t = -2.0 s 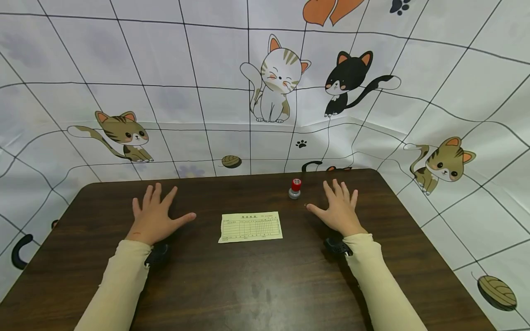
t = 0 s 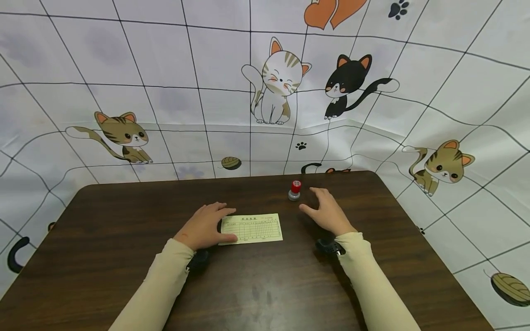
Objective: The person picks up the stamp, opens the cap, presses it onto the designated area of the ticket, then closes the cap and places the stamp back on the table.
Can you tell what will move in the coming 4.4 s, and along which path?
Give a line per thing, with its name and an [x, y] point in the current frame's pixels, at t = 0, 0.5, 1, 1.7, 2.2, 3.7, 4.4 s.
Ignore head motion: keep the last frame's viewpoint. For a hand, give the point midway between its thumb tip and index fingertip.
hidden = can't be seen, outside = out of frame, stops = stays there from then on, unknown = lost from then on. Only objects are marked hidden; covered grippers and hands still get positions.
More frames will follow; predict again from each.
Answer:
red and grey stamp: [296, 188] [296, 188] [296, 189] [296, 188] [297, 188] [292, 191] [282, 193]
grey stamp cap: [294, 197] [294, 197] [293, 198] [292, 195] [292, 193] [283, 193] [273, 195]
right hand: [302, 196] [297, 191] [293, 187] [292, 187] [293, 187] [288, 192] [279, 194]

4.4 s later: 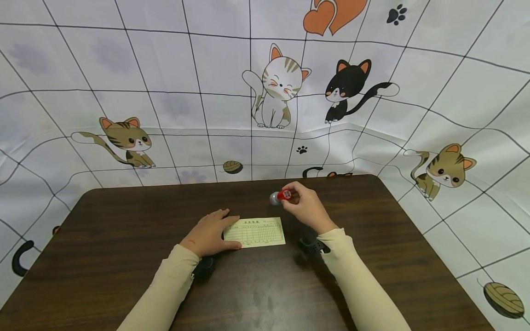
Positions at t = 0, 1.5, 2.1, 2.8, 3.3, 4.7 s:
red and grey stamp: [283, 196] [259, 209] [256, 211] [258, 215] [260, 212] [257, 218]
grey stamp cap: [274, 199] [245, 213] [241, 213] [244, 216] [246, 214] [243, 219]
left hand: [238, 230] [250, 213] [246, 215] [247, 218] [247, 215] [245, 222]
right hand: [280, 197] [258, 209] [257, 212] [255, 215] [257, 214] [255, 220]

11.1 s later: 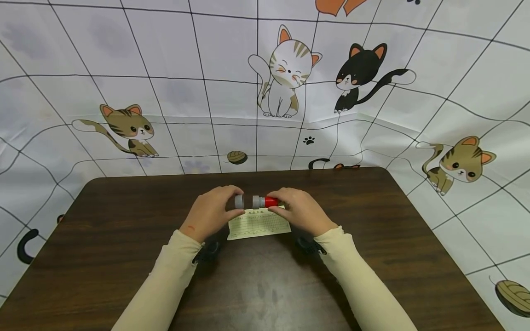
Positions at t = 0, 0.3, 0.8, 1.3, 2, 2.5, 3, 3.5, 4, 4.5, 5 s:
red and grey stamp: [265, 201] [267, 200] [269, 198] [272, 195] [274, 196] [275, 196] [276, 196] [276, 196] [277, 196] [281, 191] [281, 189]
grey stamp cap: [239, 201] [238, 199] [234, 199] [229, 200] [220, 200] [212, 200] stops
left hand: [241, 203] [239, 202] [236, 201] [230, 201] [222, 200] [211, 199] [208, 202] [208, 203] [210, 196] [236, 217] [242, 228]
right hand: [265, 204] [266, 202] [269, 200] [273, 199] [275, 199] [275, 199] [276, 199] [276, 199] [277, 198] [280, 194] [281, 192]

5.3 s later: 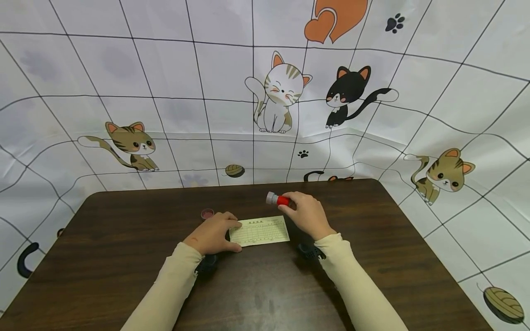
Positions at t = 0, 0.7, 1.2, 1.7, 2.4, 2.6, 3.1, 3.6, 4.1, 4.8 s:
red and grey stamp: [277, 200] [279, 199] [282, 197] [288, 194] [289, 200] [287, 200] [285, 206] [281, 218] stops
right hand: [277, 202] [278, 202] [281, 200] [286, 195] [289, 201] [288, 201] [282, 203] [276, 214] [275, 217] [275, 218]

